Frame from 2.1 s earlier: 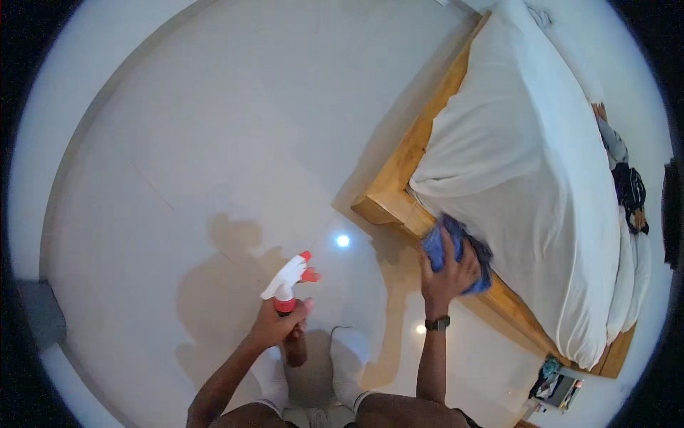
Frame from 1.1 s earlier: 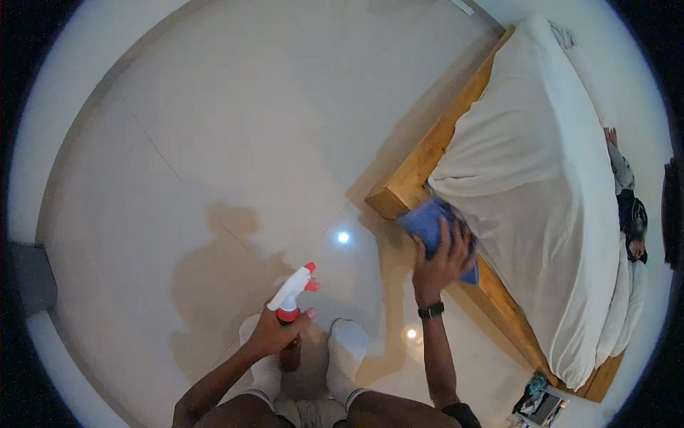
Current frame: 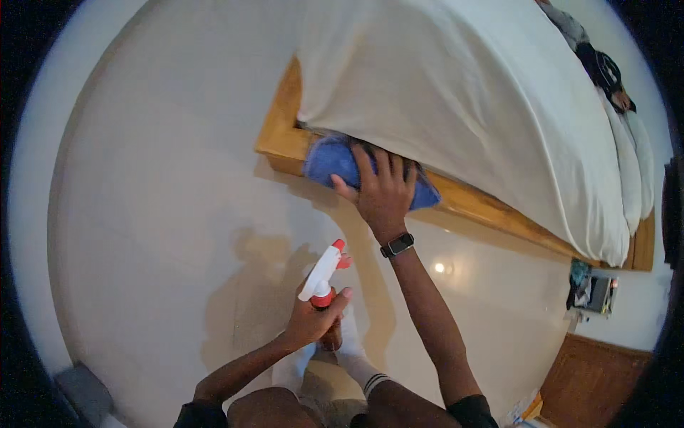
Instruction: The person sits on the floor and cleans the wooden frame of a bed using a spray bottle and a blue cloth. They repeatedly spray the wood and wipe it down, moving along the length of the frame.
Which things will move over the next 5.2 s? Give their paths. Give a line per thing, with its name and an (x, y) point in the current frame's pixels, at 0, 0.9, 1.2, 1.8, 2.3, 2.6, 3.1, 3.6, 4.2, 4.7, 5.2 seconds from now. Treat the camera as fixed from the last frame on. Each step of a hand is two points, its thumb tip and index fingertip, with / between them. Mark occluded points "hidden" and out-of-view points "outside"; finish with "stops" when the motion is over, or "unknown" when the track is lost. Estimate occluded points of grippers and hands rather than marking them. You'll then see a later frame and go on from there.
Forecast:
blue cloth: (363, 171) (373, 171) (460, 200) (374, 172) (387, 173) (422, 185) (376, 159) (411, 174) (323, 143) (449, 188) (442, 197)
spray bottle with white and red trigger head: (325, 300) (340, 312) (359, 310) (366, 315) (367, 320) (362, 312) (362, 310) (368, 312) (369, 312) (358, 313) (348, 306)
left hand: (345, 293)/(340, 306) (363, 306)/(355, 277) (378, 307)/(375, 275) (381, 317)/(383, 275) (377, 319)/(382, 285) (372, 310)/(379, 278) (375, 309)/(381, 277) (384, 306)/(387, 276) (382, 304)/(386, 279) (379, 313)/(378, 277) (356, 308)/(368, 276)
right hand: (336, 176)/(356, 143) (339, 176)/(368, 146) (448, 199)/(466, 182) (354, 178)/(380, 149) (374, 173)/(398, 150) (414, 185)/(434, 166) (355, 155)/(380, 134) (389, 187)/(413, 153) (302, 152)/(305, 121) (440, 189)/(462, 174) (427, 197)/(452, 181)

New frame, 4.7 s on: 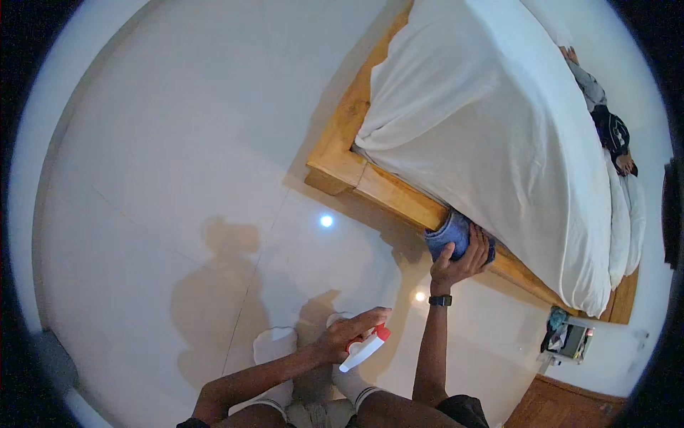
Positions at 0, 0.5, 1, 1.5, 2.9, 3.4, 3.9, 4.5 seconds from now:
blue cloth: (460, 239) (448, 243) (411, 218) (434, 226) (415, 217) (402, 245) (392, 252) (371, 260)
spray bottle with white and red trigger head: (358, 347) (347, 336) (318, 299) (301, 292) (331, 255) (332, 232) (329, 232) (324, 224)
left hand: (376, 347)/(383, 316) (352, 338)/(369, 311) (330, 302)/(344, 282) (314, 292)/(324, 274) (343, 273)/(353, 240) (341, 243)/(347, 222) (332, 248)/(324, 203) (328, 305)/(328, 293)
right hand: (452, 238)/(473, 226) (435, 241)/(461, 229) (389, 214)/(420, 205) (413, 225)/(442, 213) (430, 230)/(445, 206) (428, 253)/(428, 244) (384, 274)/(389, 264) (370, 292)/(374, 275)

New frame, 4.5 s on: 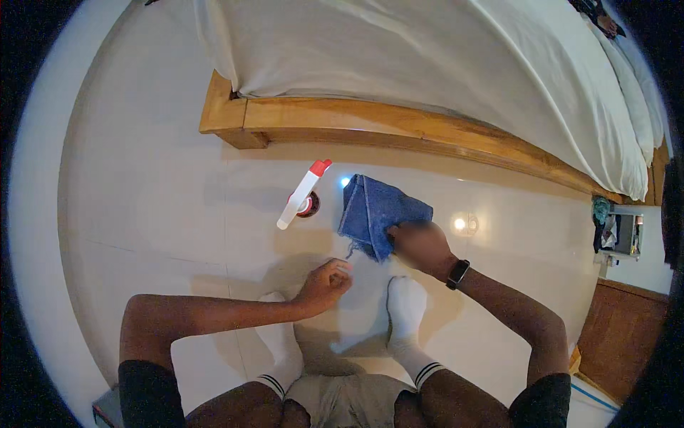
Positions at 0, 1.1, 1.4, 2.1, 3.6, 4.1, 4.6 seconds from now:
blue cloth: (383, 216) (388, 229) (386, 226) (373, 236) (407, 203) (432, 204) (415, 232)
left hand: (351, 284)/(348, 270) (345, 253)/(333, 254) (348, 236)/(340, 234) (322, 259)/(310, 254) (355, 220)/(346, 225) (377, 212)/(373, 198) (348, 259)/(348, 252)
right hand: (394, 253)/(392, 231) (421, 242)/(429, 221) (413, 231)/(419, 220) (435, 230)/(431, 240) (479, 194)/(488, 207) (515, 194)/(507, 198) (459, 274)/(458, 277)

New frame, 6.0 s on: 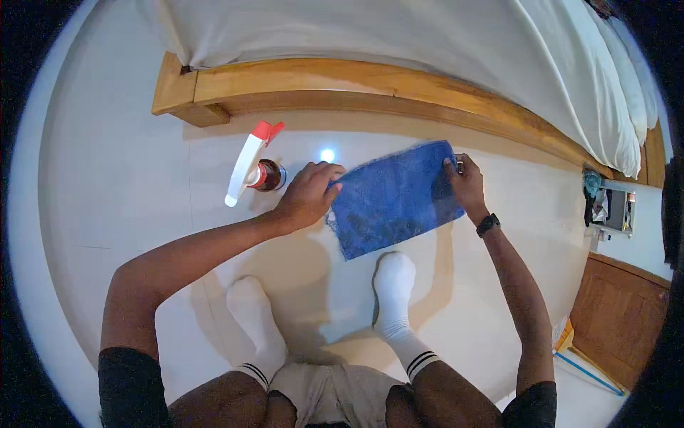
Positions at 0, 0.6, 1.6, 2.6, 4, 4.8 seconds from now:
blue cloth: (395, 199) (408, 207) (404, 206) stops
left hand: (340, 188)/(342, 174) (369, 245)/(365, 238) (349, 179)/(339, 182) (348, 185)/(339, 190) (355, 205)/(342, 191) (390, 235)/(402, 197)
right hand: (446, 160)/(451, 160) (471, 201)/(471, 206) (463, 159)/(464, 160) (452, 144)/(460, 145) (435, 149)/(445, 133) (455, 191)/(459, 166)

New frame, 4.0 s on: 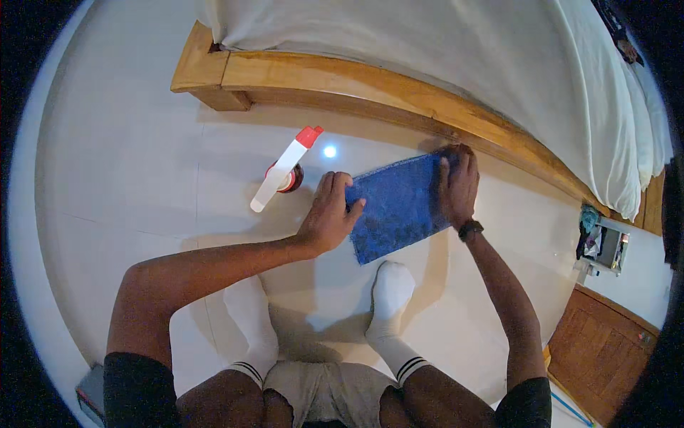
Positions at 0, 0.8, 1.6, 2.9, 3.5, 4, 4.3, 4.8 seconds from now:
blue cloth: (404, 203) (407, 205) (407, 202) (391, 211) (390, 210) (462, 183) (387, 229) (382, 233)
left hand: (361, 201)/(351, 185) (389, 235)/(407, 201) (343, 251)/(367, 227) (376, 202)/(371, 202) (369, 209)/(369, 197) (371, 215)/(370, 192) (355, 240)/(359, 193) (355, 252)/(347, 240)
right hand: (445, 161)/(457, 148) (456, 204)/(464, 181) (459, 199)/(466, 199) (388, 241)/(388, 234) (438, 202)/(439, 195) (471, 236)/(478, 225) (367, 299)/(361, 286) (392, 258)/(391, 252)

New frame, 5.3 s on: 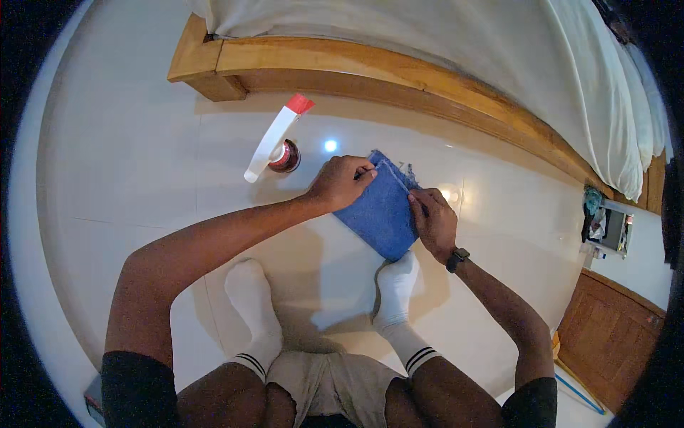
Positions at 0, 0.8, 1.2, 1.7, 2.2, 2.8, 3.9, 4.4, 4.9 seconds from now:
blue cloth: (378, 205) (382, 204) (384, 206) (388, 203) (481, 201) (417, 97) (424, 101) (497, 121) (440, 89)
spray bottle with white and red trigger head: (280, 149) (280, 149) (280, 149) (280, 149) (280, 149) (294, 162) (343, 214) (331, 244) (322, 243)
left hand: (376, 174)/(369, 175) (372, 164)/(363, 165) (373, 163)/(372, 146) (351, 243)/(344, 224) (253, 228)/(207, 149) (303, 179)/(297, 123) (355, 200)/(355, 164) (350, 223)/(344, 197) (346, 217)/(339, 205)
right hand: (415, 199)/(415, 193) (418, 186)/(418, 181) (411, 193)/(417, 176) (362, 238)/(368, 194) (518, 193)/(487, 188) (392, 130)/(399, 83) (392, 127)/(406, 90) (460, 117)/(487, 99) (427, 117)/(430, 71)

